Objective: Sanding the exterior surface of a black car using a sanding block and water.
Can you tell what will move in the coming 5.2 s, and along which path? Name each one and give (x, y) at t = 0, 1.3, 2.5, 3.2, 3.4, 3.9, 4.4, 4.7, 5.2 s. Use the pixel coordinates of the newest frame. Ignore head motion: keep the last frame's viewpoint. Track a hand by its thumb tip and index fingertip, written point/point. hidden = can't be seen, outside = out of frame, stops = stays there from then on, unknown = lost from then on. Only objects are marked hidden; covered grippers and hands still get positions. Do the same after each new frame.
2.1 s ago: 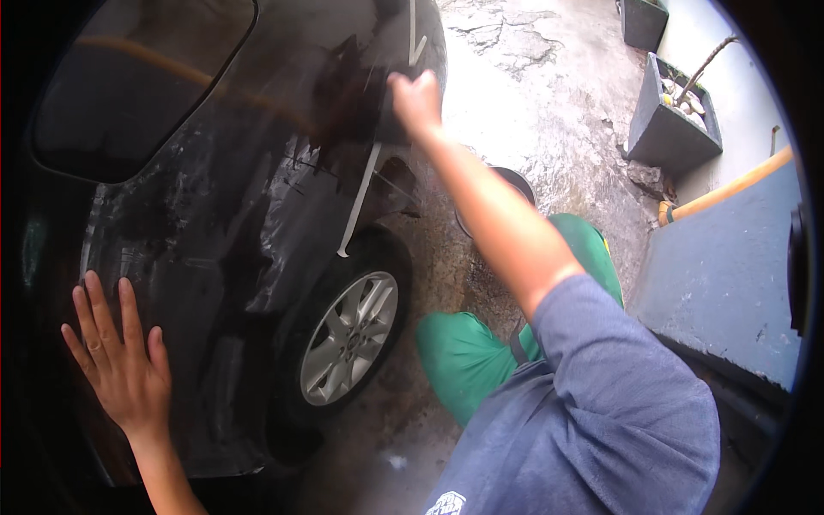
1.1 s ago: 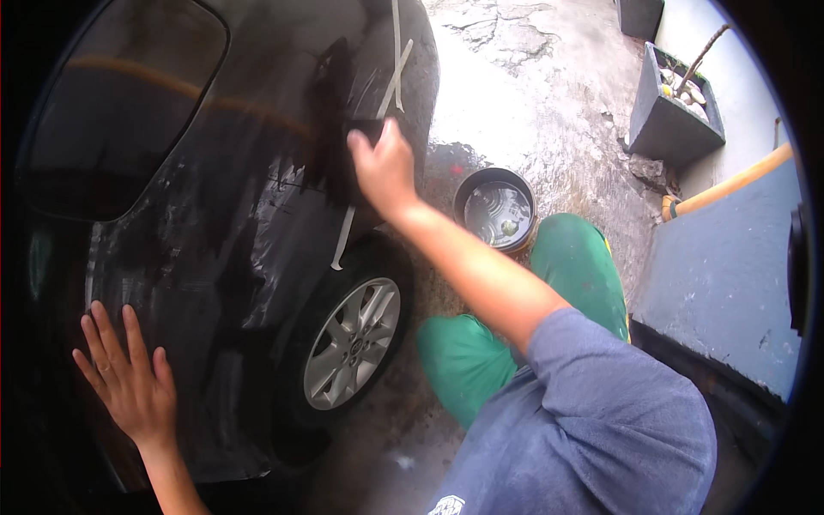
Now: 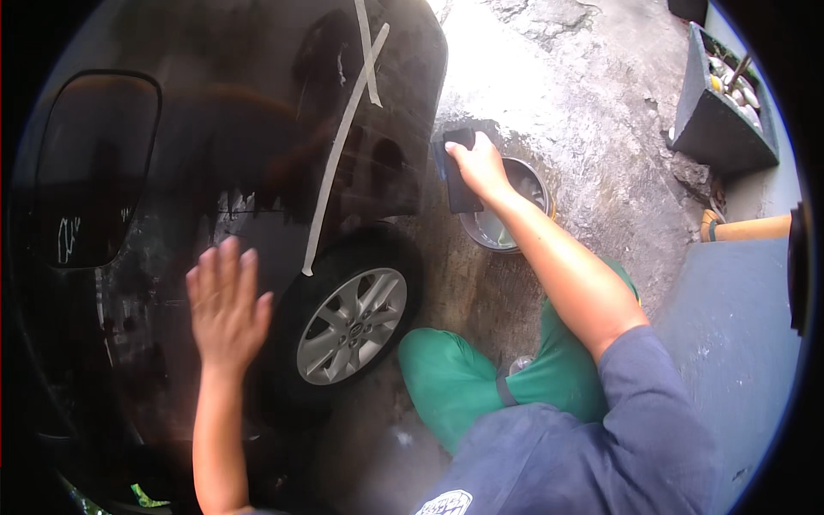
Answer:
black sanding block with sandpaper: (462, 170) (471, 172) (513, 173) (482, 172) (475, 172) (469, 176) (477, 176) (489, 174) (506, 202)
left hand: (255, 295)/(239, 251) (386, 92)/(364, 44) (305, 105)/(292, 55) unknown
right hand: (445, 144)/(462, 143) (463, 142)/(476, 132) (499, 143)/(501, 127) (463, 150)/(468, 141) (453, 153)/(462, 141) (447, 157)/(458, 147) (455, 156)/(467, 143) (460, 159)/(470, 148) (486, 198)/(491, 184)

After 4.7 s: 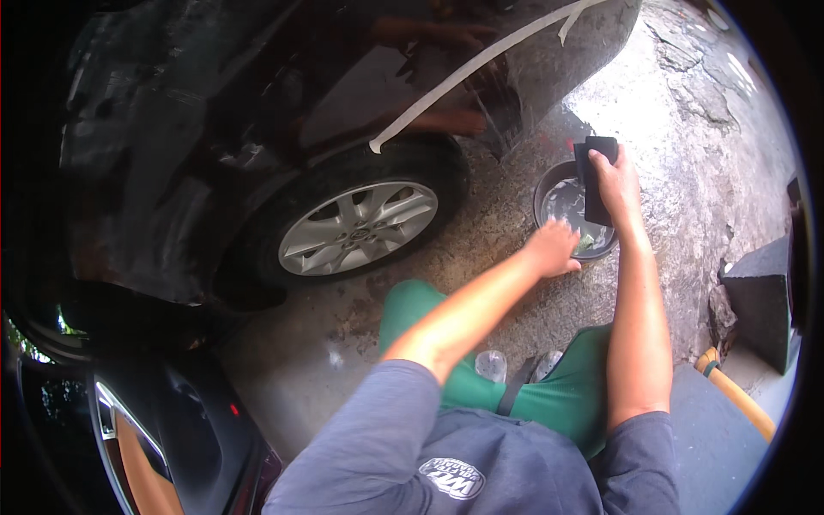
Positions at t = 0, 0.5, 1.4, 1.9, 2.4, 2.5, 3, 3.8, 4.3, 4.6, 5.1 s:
black sanding block with sandpaper: (597, 179) (586, 211) (555, 257) (548, 250) (530, 266) (527, 256) (537, 256) (537, 265) (536, 255) (529, 257) (526, 259)
left hand: (570, 263)/(565, 231) (583, 278)/(566, 266) (546, 292)/(544, 288) (528, 227)/(539, 230) (514, 232)/(523, 236) (502, 231)/(507, 233) (500, 231)/(504, 230) (519, 249)/(525, 232) (503, 230)/(508, 230) (505, 233)/(510, 234) (514, 237)/(518, 233)
right hand: (584, 147)/(594, 144) (572, 194)/(583, 186) (546, 254)/(549, 244) (542, 247)/(547, 234) (531, 261)/(527, 251) (523, 248)/(520, 246) (552, 225)/(547, 234) (542, 236)/(538, 236) (538, 233)/(541, 229) (522, 245)/(537, 235) (521, 247)/(536, 238)

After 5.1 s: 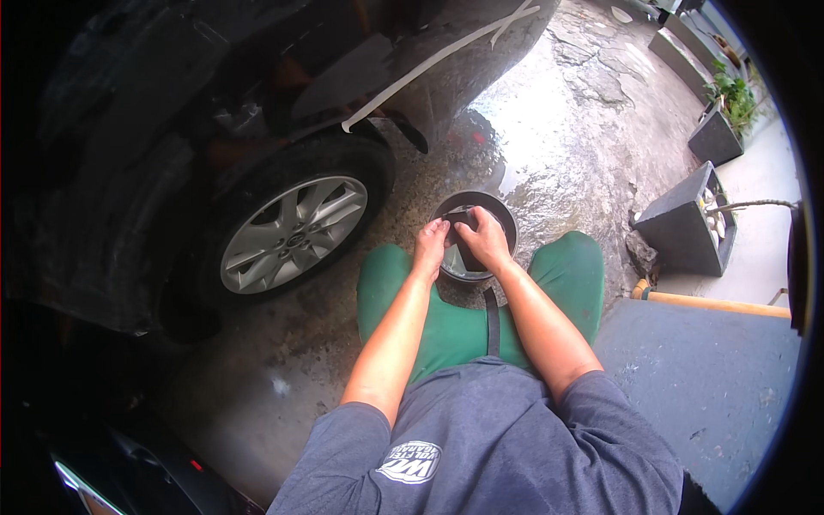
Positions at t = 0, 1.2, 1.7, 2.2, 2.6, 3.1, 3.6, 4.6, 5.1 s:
black sanding block with sandpaper: (462, 237) (461, 225) (471, 249) (473, 231) (480, 223) (469, 212) (475, 212) (463, 238) (480, 241)
left hand: (447, 221)/(449, 218) (453, 227)/(453, 224) (459, 230)/(465, 233) (456, 214)/(458, 216) (453, 209)/(458, 202) (439, 207)/(445, 193) (447, 206)/(454, 195) (292, 202)/(291, 179) (159, 132)/(131, 67)
right hand: (459, 225)/(470, 216) (460, 236)/(470, 204) (463, 230)/(470, 234) (469, 210)/(475, 206) (473, 203)/(474, 197) (471, 200)/(479, 189) (474, 198)/(482, 189) (454, 228)/(458, 221) (441, 240)/(444, 238)

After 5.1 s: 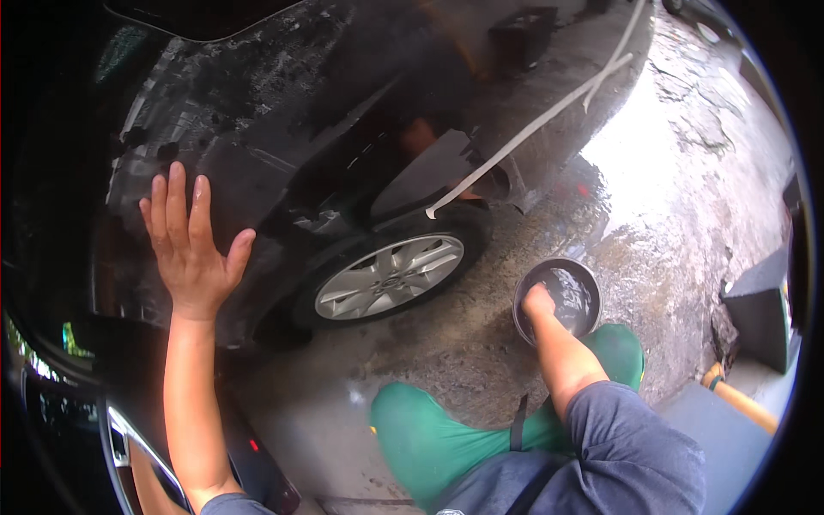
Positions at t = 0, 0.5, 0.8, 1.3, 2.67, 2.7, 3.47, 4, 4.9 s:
black sanding block with sandpaper: (566, 304) (582, 311) (471, 195) (433, 205) (427, 188) (456, 181) (437, 185) (367, 231) (481, 173)
left hand: (244, 223)/(202, 175) (243, 230)/(235, 193) (228, 302)/(226, 282) (230, 329)/(223, 312) (220, 321)/(209, 304) (220, 321)/(209, 304) unknown
right hand: (531, 294)/(535, 291) (575, 280)/(583, 286) (458, 190)/(482, 188) (430, 188)/(456, 189) (397, 197)/(423, 194) (436, 180)/(459, 180) (422, 185)/(448, 184) (368, 227)/(392, 222) (466, 167)/(484, 175)

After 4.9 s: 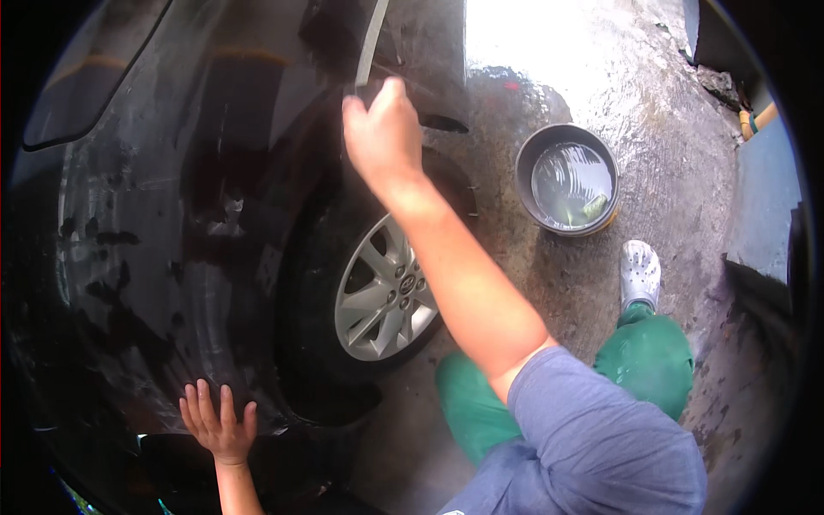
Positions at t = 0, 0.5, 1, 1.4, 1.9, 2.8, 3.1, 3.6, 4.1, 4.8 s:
black sanding block with sandpaper: (367, 102) (259, 205) (259, 218) (259, 231) (346, 105) (314, 132) (346, 100) (297, 216) (294, 222) (339, 141)
right hand: (348, 106)/(373, 103) (268, 209)/(282, 189) (271, 214)/(278, 193) (268, 228)/(273, 210) (319, 123)/(337, 111) (301, 152)/(321, 134) (328, 110)/(350, 98) (298, 232)/(308, 213) (295, 221)/(310, 198) (333, 129)/(358, 121)

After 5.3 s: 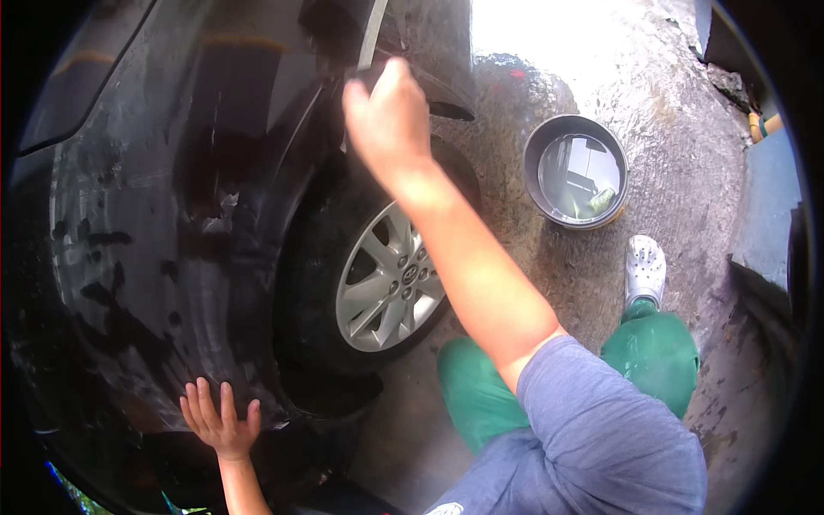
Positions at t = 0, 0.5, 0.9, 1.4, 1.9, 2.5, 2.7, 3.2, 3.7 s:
black sanding block with sandpaper: (366, 85) (267, 182) (256, 216) (296, 148) (335, 96) (262, 250) (364, 155) (497, 112) (515, 115)
right hand: (350, 89)/(377, 81) (284, 172)/(298, 150) (270, 209)/(278, 187) (295, 158)/(308, 142) (317, 115)/(334, 107) (275, 245)/(283, 223) (353, 160)/(372, 146) (518, 53)/(532, 63) (545, 58)/(552, 69)

